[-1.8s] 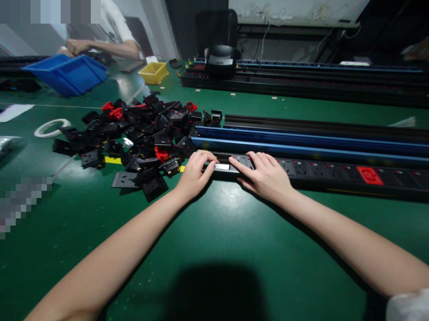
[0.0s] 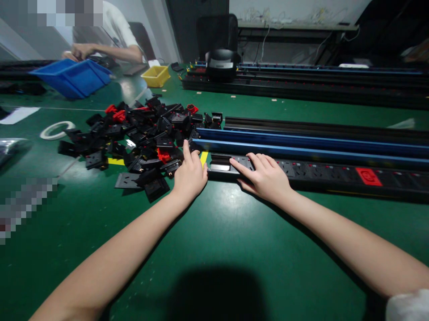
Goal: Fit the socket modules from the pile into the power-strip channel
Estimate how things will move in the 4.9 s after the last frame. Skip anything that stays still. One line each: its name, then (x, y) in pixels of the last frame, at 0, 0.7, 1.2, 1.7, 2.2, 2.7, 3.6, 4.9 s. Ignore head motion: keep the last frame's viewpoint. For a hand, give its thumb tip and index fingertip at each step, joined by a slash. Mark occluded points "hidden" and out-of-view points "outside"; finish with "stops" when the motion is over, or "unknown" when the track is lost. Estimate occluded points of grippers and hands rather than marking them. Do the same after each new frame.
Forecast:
black socket module: (192, 147) (200, 153) (202, 156) (202, 155) (202, 154) (200, 156) (203, 163) (208, 161)
left hand: (207, 164)/(201, 154) (203, 162)/(199, 145) (201, 159)/(200, 148) (205, 160)/(201, 151) (203, 155)/(202, 147) (202, 152)/(200, 144) (202, 151)/(204, 155) (204, 154)/(207, 155)

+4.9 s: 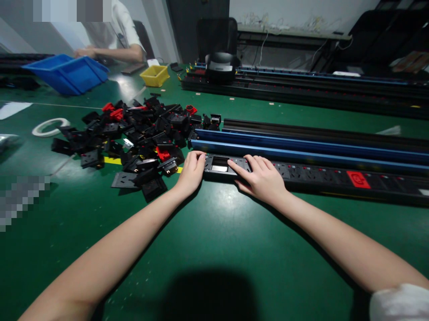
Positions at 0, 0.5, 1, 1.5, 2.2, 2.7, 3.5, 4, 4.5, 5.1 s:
black socket module: (238, 164) (238, 164) (238, 164) (238, 164) (238, 164) (238, 164) (239, 165) (248, 166) hidden hidden
black socket module: (206, 162) (207, 162) (211, 163) (210, 163) (220, 165) (221, 165) (221, 165) (231, 165) (234, 166) (237, 165)
row of black and red socket modules: (319, 175) (319, 175) (319, 175) (319, 175) (319, 175) (319, 175) (320, 175) (327, 175) (330, 177) (334, 177)
left hand: (203, 155)/(205, 156) (205, 156)/(208, 152) (214, 162)/(211, 153) (215, 162)/(205, 147) (219, 168)/(211, 164) (224, 180)/(217, 161) (223, 178)/(218, 160) (221, 178)/(217, 170) (218, 177)/(216, 168) (217, 177)/(215, 167)

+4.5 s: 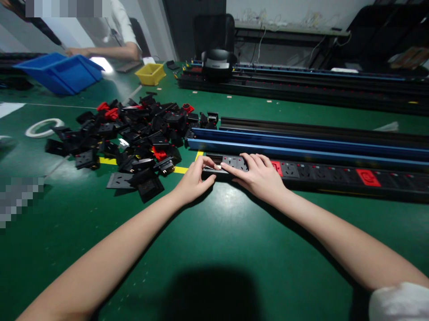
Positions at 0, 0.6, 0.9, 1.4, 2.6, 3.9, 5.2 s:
row of black and red socket modules: (327, 174) (331, 174) (336, 174) stops
left hand: (215, 176)/(214, 167) (215, 176)/(213, 166) (215, 176)/(214, 167) (168, 158)/(147, 133) unknown
right hand: (235, 178)/(223, 163) (235, 178)/(228, 164) (235, 178)/(232, 165) (235, 178)/(231, 160) stops

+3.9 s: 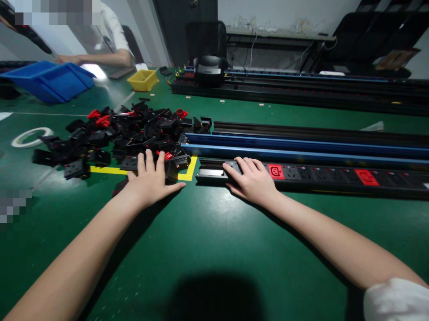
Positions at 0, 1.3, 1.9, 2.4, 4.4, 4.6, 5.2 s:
left hand: (185, 180)/(161, 153) (173, 179)/(172, 160) (178, 176)/(175, 159) (182, 174)/(175, 158) (190, 168)/(170, 161) (190, 168)/(168, 161) (191, 167)/(165, 159)

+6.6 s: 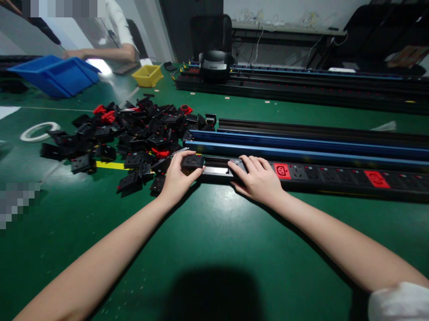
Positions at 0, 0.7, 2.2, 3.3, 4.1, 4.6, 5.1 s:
black socket module: (192, 162) (185, 162) (199, 164) (200, 164) (214, 165) (222, 166) (222, 167)
left hand: (203, 168)/(194, 154) (191, 161)/(184, 152) (195, 158)/(198, 157) (201, 160)/(201, 152) (211, 168)/(206, 167) (219, 179)/(216, 162) (218, 178)/(219, 161)

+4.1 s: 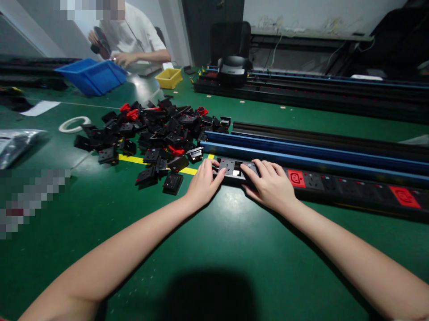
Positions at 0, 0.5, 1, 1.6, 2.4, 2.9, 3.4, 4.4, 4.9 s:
black socket module: (227, 167) (234, 168) (234, 170) (241, 170) stops
black socket module: (195, 154) (195, 154) (195, 154) (195, 154) (195, 153) (195, 154) (199, 155) (204, 163) (204, 166)
row of black and red socket modules: (353, 188) (353, 188) (355, 189) (366, 191) stops
left hand: (223, 169)/(219, 168) (231, 181)/(229, 163) (230, 180)/(232, 163) (223, 180)/(233, 168) (211, 165)/(212, 159) (212, 165)/(215, 165) (209, 165)/(211, 161) (204, 168)/(210, 157) (207, 170)/(212, 163)

